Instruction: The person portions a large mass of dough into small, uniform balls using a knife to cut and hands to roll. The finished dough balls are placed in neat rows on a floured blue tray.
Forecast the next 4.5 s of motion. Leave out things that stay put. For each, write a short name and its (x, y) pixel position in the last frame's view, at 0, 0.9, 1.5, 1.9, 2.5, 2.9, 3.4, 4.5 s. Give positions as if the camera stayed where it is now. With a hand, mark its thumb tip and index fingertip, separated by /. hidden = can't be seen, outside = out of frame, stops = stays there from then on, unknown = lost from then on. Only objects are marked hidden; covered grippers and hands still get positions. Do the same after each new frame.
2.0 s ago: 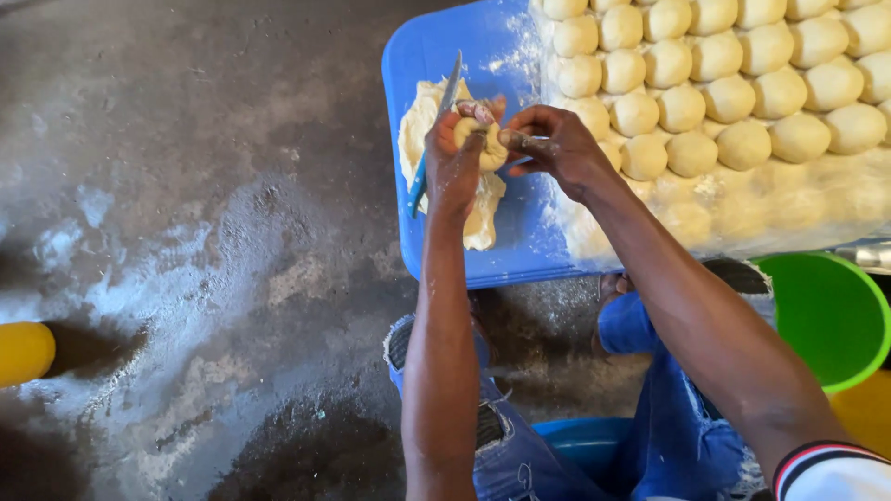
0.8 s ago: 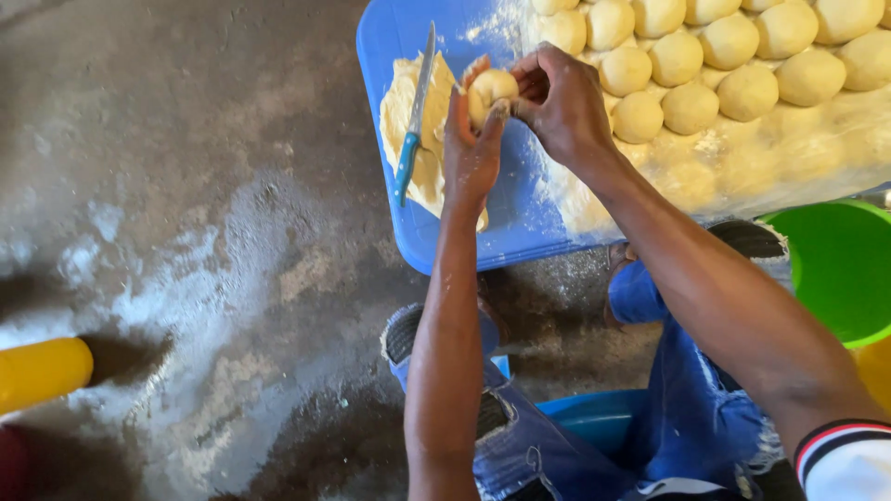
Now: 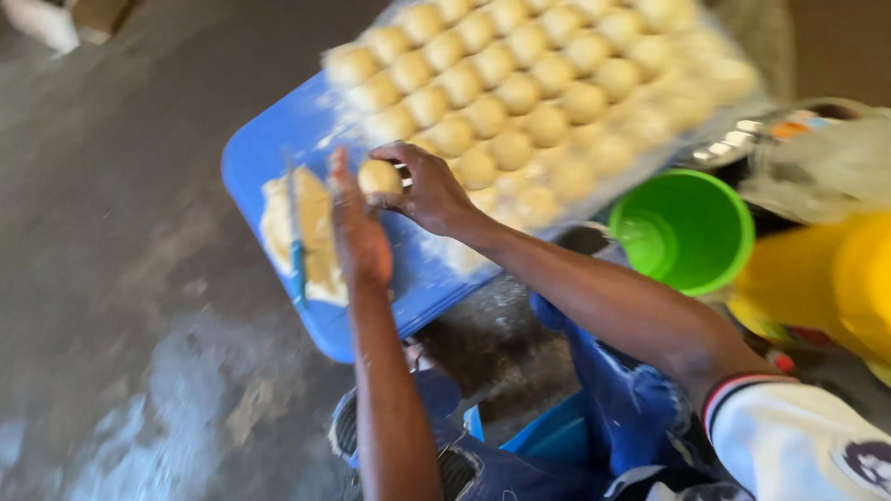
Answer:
small dough ball: (380, 180) (630, 45) stops
left hand: (333, 187)/(339, 158) (343, 185)/(346, 179) (324, 457)/(320, 446) outside outside outside outside outside
right hand: (377, 196)/(382, 146) (662, 18)/outside (678, 142)/(639, 137) (597, 308)/(575, 301) (561, 439)/(547, 425) outside outside/(501, 486) outside/(479, 475)

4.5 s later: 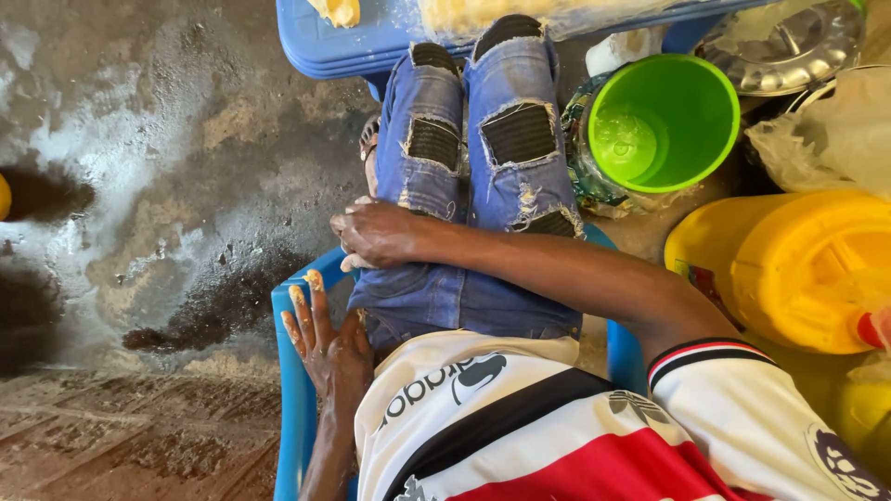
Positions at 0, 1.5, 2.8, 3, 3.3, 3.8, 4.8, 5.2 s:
black keypad phone: hidden hidden (777, 284) (810, 344) (850, 358) (870, 355) stops
left hand: (356, 323)/(358, 308) (354, 339)/(308, 303) (640, 260)/(646, 234) (544, 206)/(548, 185) (498, 159)/(500, 136) (488, 146)/(493, 125) (340, 67)/(335, 45) (305, 43)/(281, 21)
right hand: (344, 269)/(355, 246) (311, 272)/(327, 244) (800, 299)/(774, 289) (827, 349)/(800, 345) (873, 377)/(837, 381) (765, 352)/(751, 359) (560, 51)/(565, 47) (359, 70)/(370, 72)

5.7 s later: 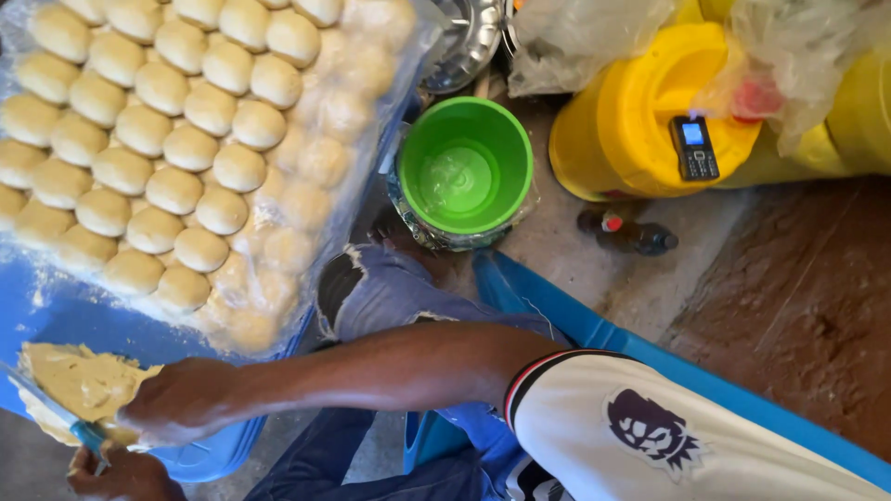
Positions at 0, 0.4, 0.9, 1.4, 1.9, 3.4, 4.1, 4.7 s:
knife with blue handle: (67, 417) (74, 406) (161, 342) (113, 428) (61, 461) hidden (89, 429) (89, 429)
small dough ball: hidden hidden hidden hidden (109, 433) outside outside (17, 421)
left hand: (107, 441)/(82, 448) (104, 418)/(76, 430) (184, 391)/(163, 384) (113, 380)/(73, 415) (128, 436)/(99, 437) outside (23, 408)/outside (29, 394)/outside
right hand: (148, 436)/(139, 419) (123, 443)/(131, 419) (198, 347)/(189, 331) (160, 444)/(161, 418) (120, 452)/(61, 450) outside (20, 420)/outside (26, 406)/outside

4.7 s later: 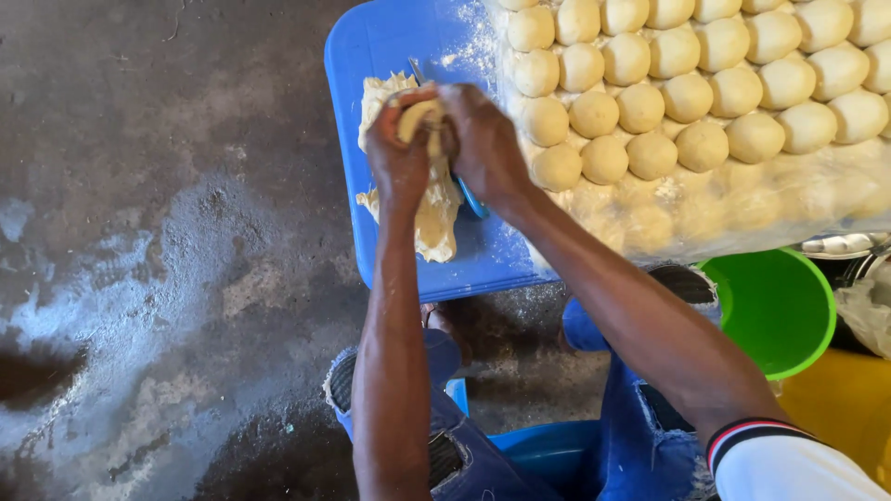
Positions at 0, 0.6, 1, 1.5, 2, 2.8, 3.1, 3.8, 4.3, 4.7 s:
small dough ball: (419, 120) (440, 113) (417, 119) (413, 116) (413, 110) (441, 108) (416, 105) (408, 98) (412, 96) (430, 106)
left hand: (433, 113)/(426, 84) (445, 116)/(427, 92) (414, 120)/(411, 81) (422, 116)/(403, 83) (427, 112)/(414, 82) (438, 107)/(425, 85) (416, 110)/(404, 76) (411, 107)/(384, 88) (422, 104)/(408, 83) (440, 113)/(429, 81)
right hand: (444, 120)/(442, 90) (448, 125)/(454, 90) (430, 138)/(440, 114) (431, 131)/(435, 102) (439, 130)/(440, 104) (443, 113)/(450, 88) (433, 121)/(445, 98) (455, 113)/(458, 106) (456, 99)/(450, 92) (443, 115)/(454, 100)

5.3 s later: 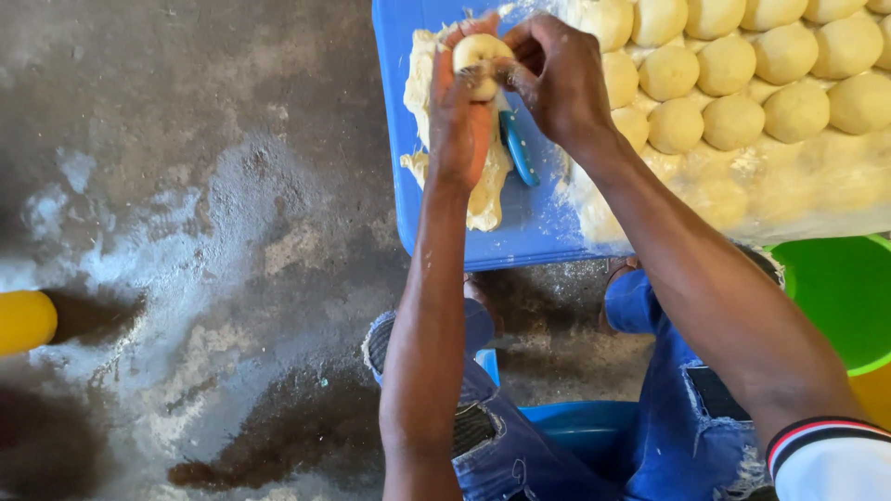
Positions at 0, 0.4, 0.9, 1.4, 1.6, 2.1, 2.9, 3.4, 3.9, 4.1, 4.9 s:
knife with blue handle: (510, 128) (510, 128) (510, 128) (510, 128) (510, 128) (510, 128) (510, 128) (510, 128) (510, 128) (510, 128) (456, 161)
small dough ball: (482, 63) (472, 63) (392, 39) (466, 73) (468, 71) (475, 64) (510, 73) (612, 169) (603, 166) stops
left hand: (486, 66)/(476, 32) (477, 69)/(467, 29) (406, 42)/(389, 14) (467, 69)/(463, 43) (474, 65)/(476, 35) (481, 65)/(483, 27) (504, 84)/(500, 44) (609, 191)/(599, 164) (594, 180)/(572, 149) (498, 150)/(474, 127) (453, 188)/(437, 175)
right hand: (494, 65)/(510, 45) (494, 77)/(505, 56) (494, 60)/(493, 46) (504, 76)/(512, 77) (489, 81)/(498, 69) (500, 79)/(514, 49) (520, 101)/(537, 57) (625, 186)/(644, 157) (643, 147)/(651, 133) (549, 144)/(555, 126) (479, 195)/(501, 182)

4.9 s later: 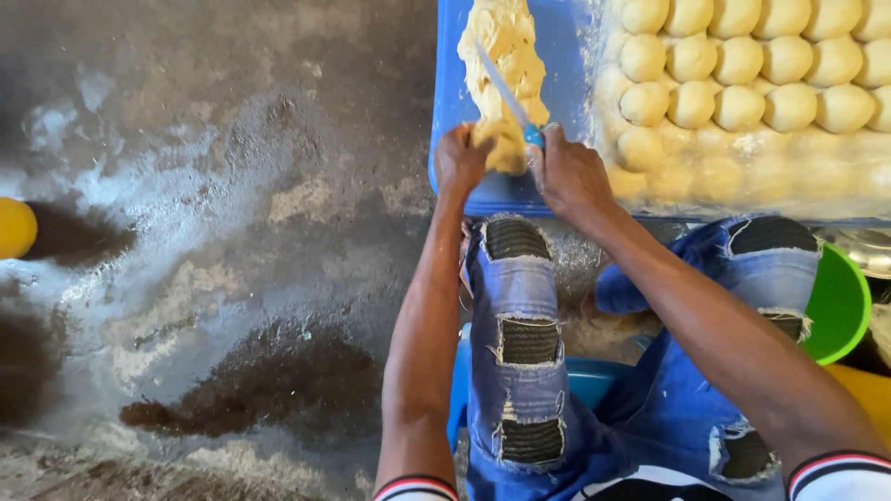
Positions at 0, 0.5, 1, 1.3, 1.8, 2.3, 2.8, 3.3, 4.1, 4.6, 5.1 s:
knife with blue handle: (514, 103) (530, 229) (559, 118) stops
small dough ball: (497, 143) (451, 150) (545, 13) (586, 4) outside outside (573, 0) (563, 5) outside outside (570, 4)
left hand: (496, 138)/(479, 124) (454, 156)/(441, 129) (543, 29)/outside (585, 25)/outside outside outside (587, 6)/outside outside (591, 4)/outside (580, 1)/outside (570, 5)/outside
right hand: (529, 140)/(549, 133) (568, 250)/(570, 252) (558, 59)/(559, 24) (591, 20)/outside (569, 26)/outside (570, 11)/outside (572, 13)/outside (575, 9)/outside (586, 3)/outside outside (576, 17)/outside

